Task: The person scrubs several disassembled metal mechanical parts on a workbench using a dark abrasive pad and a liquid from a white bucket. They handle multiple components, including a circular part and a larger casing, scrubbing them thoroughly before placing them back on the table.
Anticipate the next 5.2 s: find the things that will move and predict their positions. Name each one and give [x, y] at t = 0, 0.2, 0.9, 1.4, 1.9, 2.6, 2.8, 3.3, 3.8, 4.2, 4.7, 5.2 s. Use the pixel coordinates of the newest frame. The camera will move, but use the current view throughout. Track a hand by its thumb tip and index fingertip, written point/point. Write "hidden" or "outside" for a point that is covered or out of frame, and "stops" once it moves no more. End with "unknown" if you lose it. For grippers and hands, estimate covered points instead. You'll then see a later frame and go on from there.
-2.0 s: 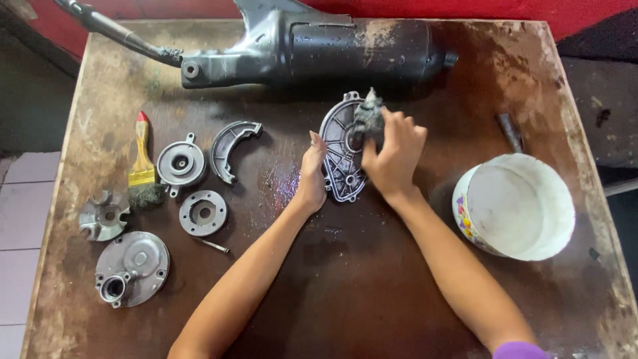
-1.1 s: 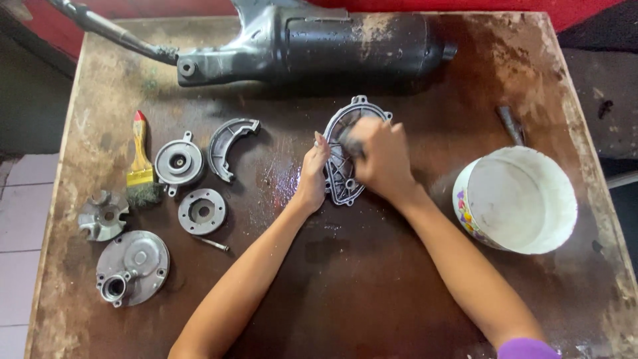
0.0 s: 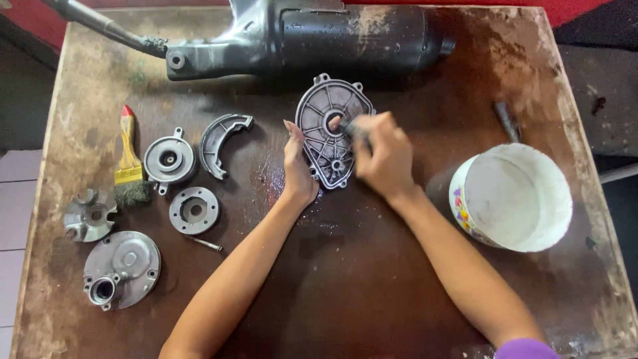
gray metal gear casing cover: [334, 129] [330, 127] [320, 125] [328, 130] [325, 132] [325, 127] [327, 128] [329, 127] [316, 124] [331, 131] [332, 132] [325, 128]
dark abrasive scrubbing pad: [353, 129] [365, 124] [342, 160] [339, 170] [338, 171] [354, 146] [366, 133] [353, 130] [337, 149] [329, 161] [345, 155] [344, 150]
left hand: [289, 126]/[313, 118] [285, 126]/[296, 119] [270, 125]/[302, 110] [279, 127]/[301, 115] [274, 126]/[305, 112] [275, 125]/[296, 116] [279, 128]/[286, 119] [279, 125]/[309, 113] [264, 126]/[290, 113] [284, 130]/[283, 124] [283, 126]/[307, 116] [274, 121]/[312, 111]
right hand: [352, 142]/[350, 137] [351, 139]/[349, 132] [350, 152]/[344, 145] [348, 154]/[341, 148] [342, 156]/[341, 151] [354, 149]/[358, 135] [353, 147]/[349, 139] [357, 146]/[349, 132] [337, 177]/[324, 156] [341, 163]/[333, 151] [339, 154]/[346, 140] [353, 154]/[350, 134]

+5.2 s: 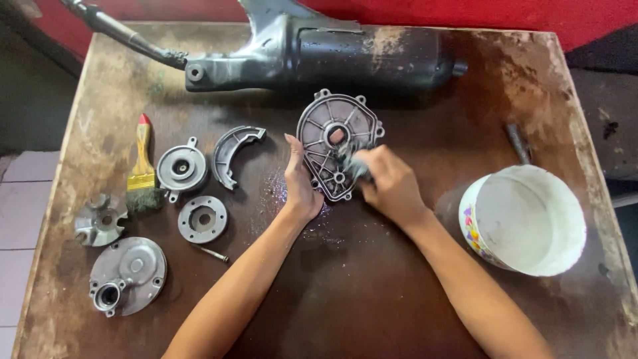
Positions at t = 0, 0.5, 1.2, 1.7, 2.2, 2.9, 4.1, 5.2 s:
gray metal gear casing cover: [337, 143] [349, 148] [346, 147] [349, 150] [351, 149] [347, 152] [346, 146] [345, 148]
dark abrasive scrubbing pad: [356, 165] [345, 177] [368, 144] [369, 148] [374, 143] [350, 175] [367, 149] [349, 161]
left hand: [287, 134]/[325, 125] [304, 145]/[306, 136] [306, 144]/[312, 133] [309, 149]/[323, 138] [308, 141]/[333, 135] [304, 147]/[308, 137] [301, 142]/[310, 136] [298, 139]/[318, 132]
right hand: [364, 169]/[362, 149] [353, 170]/[352, 160] [355, 155]/[373, 129] [359, 161]/[361, 155] [362, 156]/[362, 149] [354, 170]/[356, 154] [357, 165]/[365, 145] [360, 165]/[361, 149]

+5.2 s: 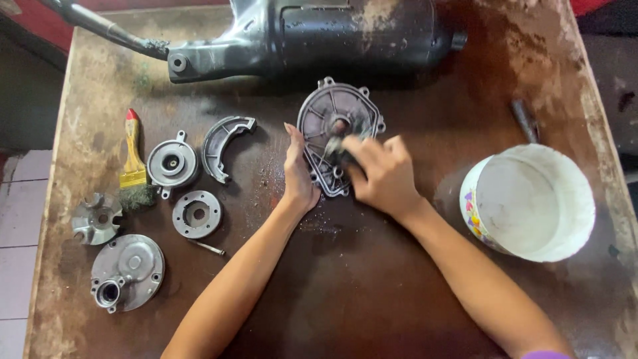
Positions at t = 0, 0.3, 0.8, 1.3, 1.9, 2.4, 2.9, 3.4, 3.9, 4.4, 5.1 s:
dark abrasive scrubbing pad: [340, 150] [336, 160] [343, 149] [352, 131] [337, 164] [329, 164] [338, 157] [340, 157] [355, 128] [344, 150] [355, 140]
left hand: [287, 129]/[310, 119] [294, 136]/[295, 125] [293, 134]/[296, 125] [291, 132]/[313, 122] [292, 134]/[307, 124] [288, 134]/[301, 120] [288, 136]/[290, 127] [285, 132]/[298, 121] [281, 134]/[285, 124] [293, 133]/[322, 124] [294, 141]/[289, 128]
right hand: [353, 153]/[352, 136] [354, 151]/[346, 140] [355, 151]/[355, 132] [358, 146]/[359, 128] [343, 164]/[345, 148] [352, 171]/[335, 164] [357, 167]/[340, 150] [358, 160]/[342, 149] [362, 141]/[368, 121] [352, 165]/[336, 138] [361, 154]/[351, 137]

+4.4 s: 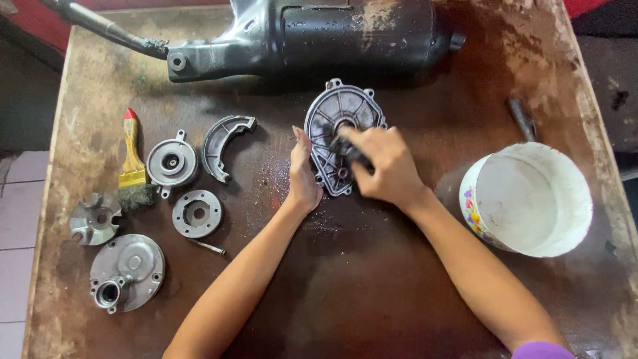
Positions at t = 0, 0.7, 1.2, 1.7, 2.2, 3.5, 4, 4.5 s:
gray metal gear casing cover: [344, 136] [336, 131] [331, 130] [326, 130] [323, 125] [343, 142] [340, 137] [326, 134]
dark abrasive scrubbing pad: [345, 148] [356, 138] [363, 128] [348, 152] [351, 148] [323, 153] [321, 159] [338, 165]
left hand: [294, 132]/[322, 123] [294, 140]/[289, 126] [283, 133]/[292, 121] [278, 134]/[296, 119] [272, 130]/[305, 112] [291, 131]/[330, 132] [289, 125]/[328, 121] [269, 130]/[305, 114]
right hand: [353, 163]/[338, 136] [362, 152]/[351, 135] [361, 141]/[360, 125] [362, 160]/[351, 139] [355, 158]/[351, 134] [341, 150]/[322, 142] [337, 169]/[322, 147] [352, 166]/[342, 152]

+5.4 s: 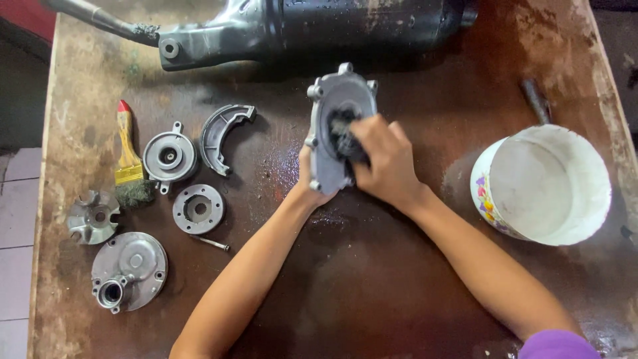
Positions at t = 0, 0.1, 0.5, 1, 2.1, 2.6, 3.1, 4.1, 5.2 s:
gray metal gear casing cover: [342, 129] [335, 131] [347, 134] [353, 134] [328, 128] stops
dark abrasive scrubbing pad: [346, 135] [355, 125] [340, 152] [351, 136] [329, 153] [322, 161] [331, 161] [341, 131] [332, 150]
left hand: [323, 130]/[347, 127] [300, 110]/[344, 102] [313, 118]/[348, 111] [324, 124]/[354, 122] [278, 111]/[313, 79] [277, 111]/[320, 84] [279, 112]/[332, 90] [275, 111]/[336, 98] [279, 112]/[338, 99]
right hand: [361, 137]/[356, 119] [362, 138]/[352, 124] [354, 147]/[350, 124] [348, 131]/[357, 110] [322, 180]/[335, 140] [321, 182]/[319, 175] [326, 175]/[329, 151] [352, 155]/[334, 128] [348, 173]/[327, 152]

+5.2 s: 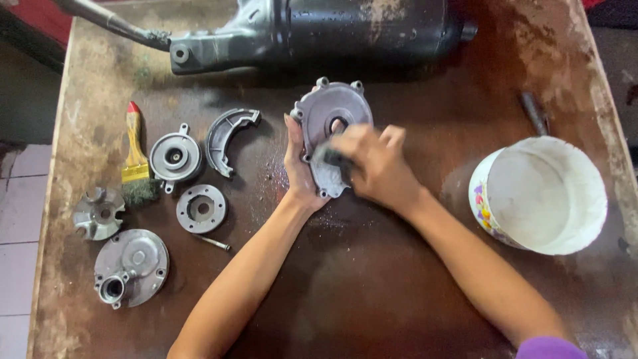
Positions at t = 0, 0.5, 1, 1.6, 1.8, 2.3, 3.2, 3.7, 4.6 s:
gray metal gear casing cover: [334, 135] [335, 131] [348, 138] [346, 135] [345, 136] [337, 135] [338, 131] [338, 133] [331, 127]
dark abrasive scrubbing pad: [334, 155] [322, 164] [338, 157] [368, 120] [354, 133] [362, 128] [352, 137] [348, 147] [349, 129]
left hand: [283, 116]/[341, 105] [281, 116]/[338, 105] [297, 114]/[349, 104] [301, 117]/[348, 111] [296, 117]/[348, 110] [289, 118]/[341, 106] [288, 118]/[340, 112] [291, 120]/[342, 113] [281, 117]/[335, 108]
right hand: [348, 177]/[329, 156] [345, 180]/[325, 160] [352, 161]/[343, 136] [364, 134]/[363, 118] [361, 144]/[354, 132] [349, 143]/[361, 130] [347, 134]/[367, 112] [357, 136]/[361, 125] [343, 156]/[341, 140]

